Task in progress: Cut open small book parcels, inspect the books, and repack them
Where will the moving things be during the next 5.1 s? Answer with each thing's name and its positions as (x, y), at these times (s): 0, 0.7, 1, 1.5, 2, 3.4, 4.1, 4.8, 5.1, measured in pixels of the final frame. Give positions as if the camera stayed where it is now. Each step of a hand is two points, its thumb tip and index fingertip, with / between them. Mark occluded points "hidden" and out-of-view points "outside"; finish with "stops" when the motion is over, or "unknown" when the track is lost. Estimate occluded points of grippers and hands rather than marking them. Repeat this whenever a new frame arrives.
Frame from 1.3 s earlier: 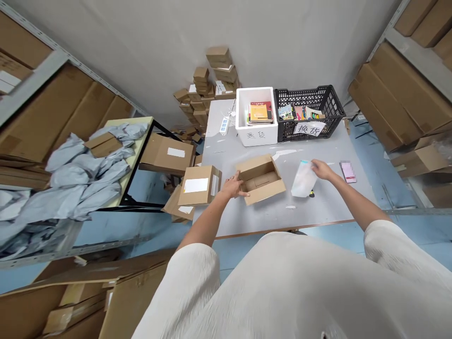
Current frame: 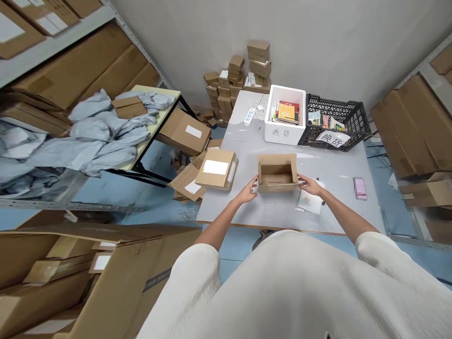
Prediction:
open small cardboard box: (277, 173) (270, 149) stops
translucent white wrapping bag: (310, 201) (310, 201) (310, 201) (311, 196) (310, 195) (300, 192) (287, 194) (279, 194) (280, 195)
small colorful turquoise book: (310, 201) (310, 201) (310, 201) (311, 196) (310, 194) (301, 191) (302, 189) (297, 191) (298, 190)
left hand: (259, 193)/(258, 175) (261, 165)/(252, 151) (256, 168)/(248, 160) (279, 181)/(274, 177) (305, 198)/(302, 192) (293, 204)/(291, 199) (275, 195)/(276, 193) (269, 194)/(269, 191) (270, 195)/(270, 192)
right hand: (297, 187)/(295, 173) (283, 166)/(287, 154) (285, 170)/(290, 159) (311, 186)/(312, 180) (318, 199)/(317, 193) unknown

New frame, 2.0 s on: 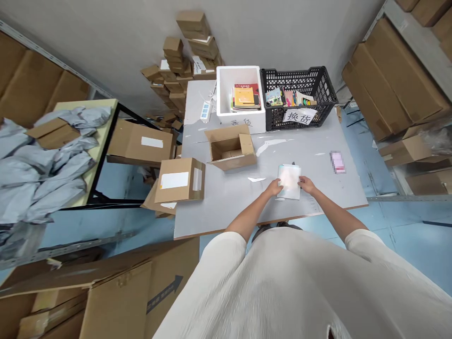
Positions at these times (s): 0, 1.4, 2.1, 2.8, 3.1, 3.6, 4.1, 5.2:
translucent white wrapping bag: (289, 182) (279, 181) (265, 187) (257, 188) (258, 189) (258, 190) (249, 185) (254, 185)
small colorful turquoise book: (289, 181) (278, 180) (275, 179) (270, 182) (271, 181) (271, 179) (261, 179) (277, 180)
left hand: (284, 187)/(281, 180) (273, 195)/(271, 190) (253, 190)/(253, 188) (247, 191)/(246, 188) (247, 192)/(247, 188) (246, 193)/(246, 191) (236, 186)/(235, 182) (252, 195)/(251, 188)

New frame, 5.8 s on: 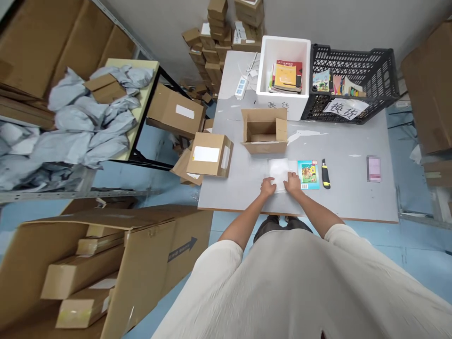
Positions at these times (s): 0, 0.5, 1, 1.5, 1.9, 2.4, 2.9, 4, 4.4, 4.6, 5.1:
translucent white wrapping bag: (281, 174) (279, 172) (276, 166) (272, 127) (266, 130) (267, 132) (266, 135) (261, 131) stops
small colorful turquoise book: (308, 174) (308, 174) (308, 174) (308, 174) (308, 174) (308, 174) (308, 174) (299, 178) (297, 179) (298, 177) (295, 171)
left hand: (274, 186)/(274, 180) (276, 182)/(273, 172) (275, 174)/(276, 166) (265, 136)/(269, 131) (258, 139)/(262, 136) (261, 135)/(263, 132) (267, 133)/(265, 132) (294, 186)/(293, 180) (292, 184)/(291, 180) (295, 174)/(294, 174) (291, 167)/(289, 167)
right hand: (286, 181)/(287, 176) (287, 178)/(284, 175) (284, 169)/(279, 167) (277, 135)/(273, 132) (275, 132)/(271, 132) (277, 137)/(273, 125) (284, 138)/(280, 129) (305, 181)/(306, 175) (303, 181)/(303, 179) (299, 177)/(300, 175) (300, 178)/(301, 172)

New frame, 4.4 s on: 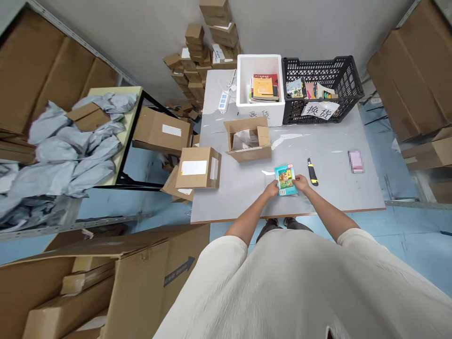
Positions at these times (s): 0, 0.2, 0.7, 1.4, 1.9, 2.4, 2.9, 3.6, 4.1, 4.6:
small colorful turquoise book: (285, 180) (285, 177) (281, 172) (282, 170) (278, 171) (280, 174) (279, 170) (279, 177) (295, 165) (304, 138)
left hand: (282, 185)/(281, 182) (284, 176)/(283, 176) (278, 169)/(277, 169) (274, 172)/(272, 169) (277, 169)/(278, 170) (274, 171)/(274, 170) (283, 172)/(282, 173) (275, 172)/(275, 173) (288, 178)/(285, 177) unknown
right hand: (292, 181)/(293, 179) (288, 178)/(288, 176) (288, 178)/(289, 173) (290, 175)/(291, 174) (282, 185)/(280, 179) (289, 178)/(290, 176) (281, 185)/(279, 180) (288, 186)/(290, 186) (302, 177)/(303, 175) (314, 150)/(315, 149)

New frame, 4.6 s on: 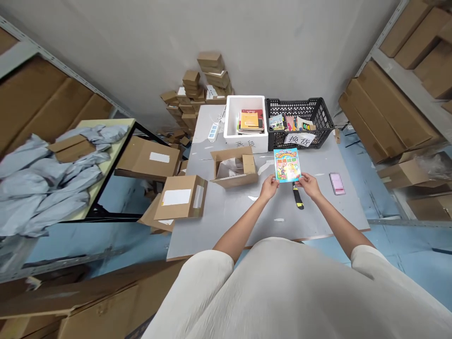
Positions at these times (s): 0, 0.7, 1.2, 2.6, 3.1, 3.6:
open small cardboard box: (234, 168) (234, 168) (234, 168) (236, 168) (242, 179) (215, 162)
small colorful turquoise book: (287, 165) (300, 137) (305, 125) stops
right hand: (296, 176)/(297, 174) (310, 142)/(309, 143) (307, 144)/(308, 143) (253, 178)/(255, 174) (255, 177)/(261, 175) (236, 167)/(242, 164)

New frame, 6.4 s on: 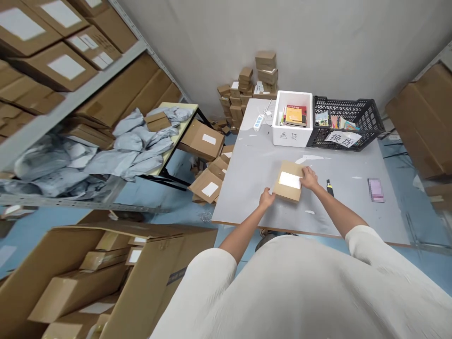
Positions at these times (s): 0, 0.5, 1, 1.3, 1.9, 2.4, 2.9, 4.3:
left hand: (275, 194)/(270, 188) (273, 189)/(265, 177) unknown
right hand: (300, 179)/(301, 170) (303, 180)/(305, 174) (303, 186)/(309, 175) (302, 184)/(306, 177) (305, 190)/(313, 181) (308, 193)/(310, 187) (304, 185)/(314, 174) (309, 182)/(310, 178)

